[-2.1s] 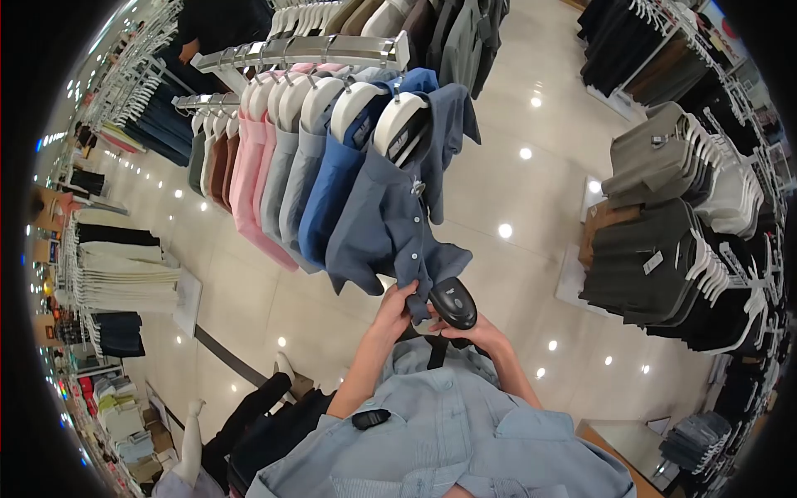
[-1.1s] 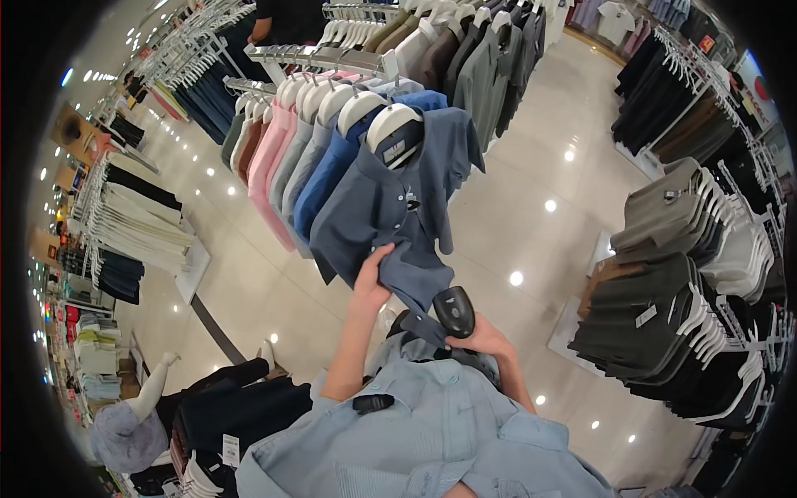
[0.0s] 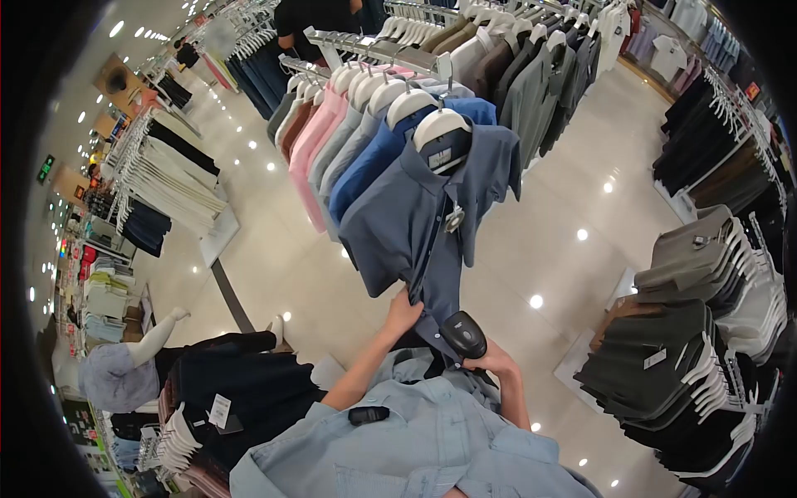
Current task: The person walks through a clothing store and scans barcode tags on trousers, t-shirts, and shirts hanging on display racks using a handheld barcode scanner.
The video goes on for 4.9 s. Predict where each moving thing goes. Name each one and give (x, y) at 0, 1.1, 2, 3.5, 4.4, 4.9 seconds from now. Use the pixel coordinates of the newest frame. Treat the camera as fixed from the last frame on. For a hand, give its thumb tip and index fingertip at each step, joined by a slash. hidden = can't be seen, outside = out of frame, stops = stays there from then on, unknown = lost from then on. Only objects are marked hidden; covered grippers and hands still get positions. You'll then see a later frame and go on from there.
black handheld barcode scanner: (463, 336) (476, 303) (487, 309) (530, 338) (546, 321) (548, 308)
slate gray-blue shirt on white hanger: (423, 227) (443, 193) (453, 177) (526, 313) (511, 261) (510, 262)
left hand: (420, 299)/(413, 284) (396, 184)/(383, 164) (444, 172)/(429, 171) (485, 326)/(482, 312) (459, 262)/(467, 261) (447, 261)/(457, 259)
right hand: (463, 364)/(460, 348) (464, 323)/(464, 319) (474, 329)/(481, 327) (525, 328)/(530, 325) (522, 317)/(527, 308) (518, 305)/(528, 295)

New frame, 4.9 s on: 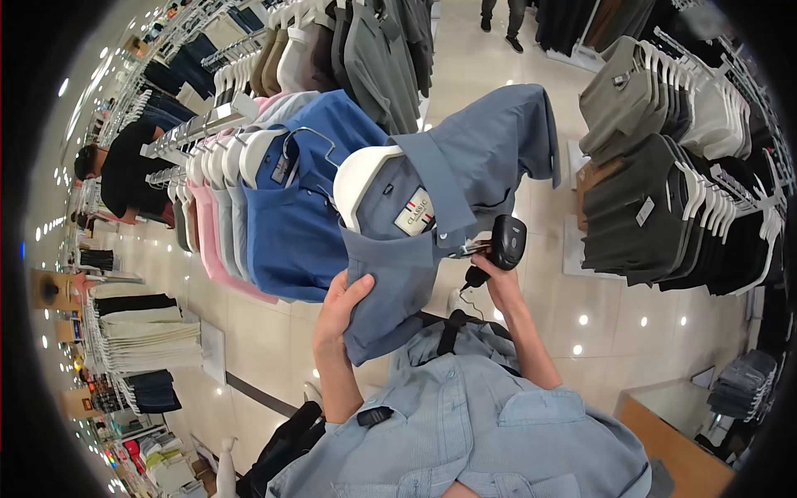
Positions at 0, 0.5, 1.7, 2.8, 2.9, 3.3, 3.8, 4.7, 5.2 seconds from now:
black handheld barcode scanner: (506, 243) (498, 265) (460, 274) (448, 280) (433, 307) (455, 291) (440, 285) stops
slate gray-blue shirt on white hanger: (430, 237) (380, 257) (336, 253) (358, 270) (355, 266) (342, 271) (337, 271) (347, 278) (343, 278)
left hand: (369, 277)/(380, 265) (358, 287)/(362, 274) (309, 291)/(310, 274) (329, 312)/(327, 291) (325, 307)/(323, 286) (326, 304)/(322, 282) (334, 306)/(332, 297) stops
right hand: (474, 259)/(479, 242) (476, 276)/(480, 266) (446, 297)/(458, 289) (436, 289)/(440, 271) (433, 314)/(431, 292) (446, 314)/(452, 304) (436, 306)/(445, 302) (435, 307)/(452, 307) (435, 307)/(452, 306)

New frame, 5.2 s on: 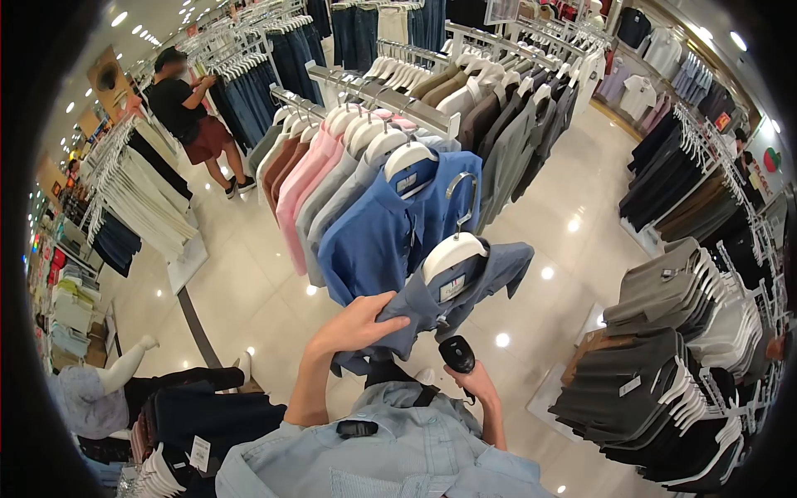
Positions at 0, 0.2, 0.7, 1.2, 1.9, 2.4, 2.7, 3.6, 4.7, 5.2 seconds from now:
black handheld barcode scanner: (457, 355) (457, 355) (453, 355) (459, 353) (457, 358) (436, 350) (438, 351) hidden (414, 344) (414, 337)
slate gray-blue shirt on white hanger: (436, 303) (434, 292) (441, 245) (421, 252) (416, 244) (410, 256) (413, 255) (414, 247) stops
left hand: (408, 320)/(403, 309) (417, 302)/(407, 294) (430, 238)/(423, 232) (413, 243)/(400, 240) (385, 277)/(368, 277) (379, 300)/(360, 303) (382, 301)/(368, 302) (502, 362)/(495, 367) outside (572, 496)/outside
right hand: (446, 369)/(457, 376) (446, 369)/(458, 376) (442, 370)/(454, 377) (448, 367)/(459, 375) (446, 373)/(458, 378) (429, 366)/(444, 370) (431, 366)/(445, 370) (462, 366)/(466, 369) (409, 359)/(412, 347) (407, 353)/(410, 341)

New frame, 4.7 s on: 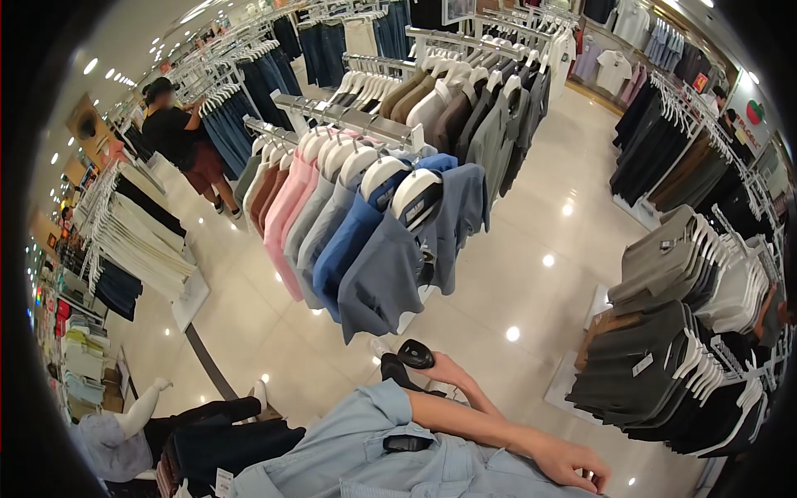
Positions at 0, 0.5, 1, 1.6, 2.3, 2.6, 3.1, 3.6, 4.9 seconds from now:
black handheld barcode scanner: (416, 355) (415, 347) (408, 347) (403, 347) (388, 349) (389, 345) (398, 347) (418, 350) (385, 363)
left hand: (593, 492)/(592, 494) (585, 492)/(584, 495) (571, 481)/(565, 482) (571, 487)/(566, 490) (567, 467)/(570, 470) (564, 466)/(567, 469) (562, 470)/(566, 472) (541, 451)/(520, 453) (395, 377)/(385, 366)
right hand: (413, 371)/(416, 358) (410, 365)/(412, 352) (403, 362)/(404, 350) (398, 364)/(399, 351) (383, 364)/(388, 357) (382, 362)/(389, 355) (391, 362)/(396, 356) (408, 366)/(417, 364) (391, 385)/(391, 374)

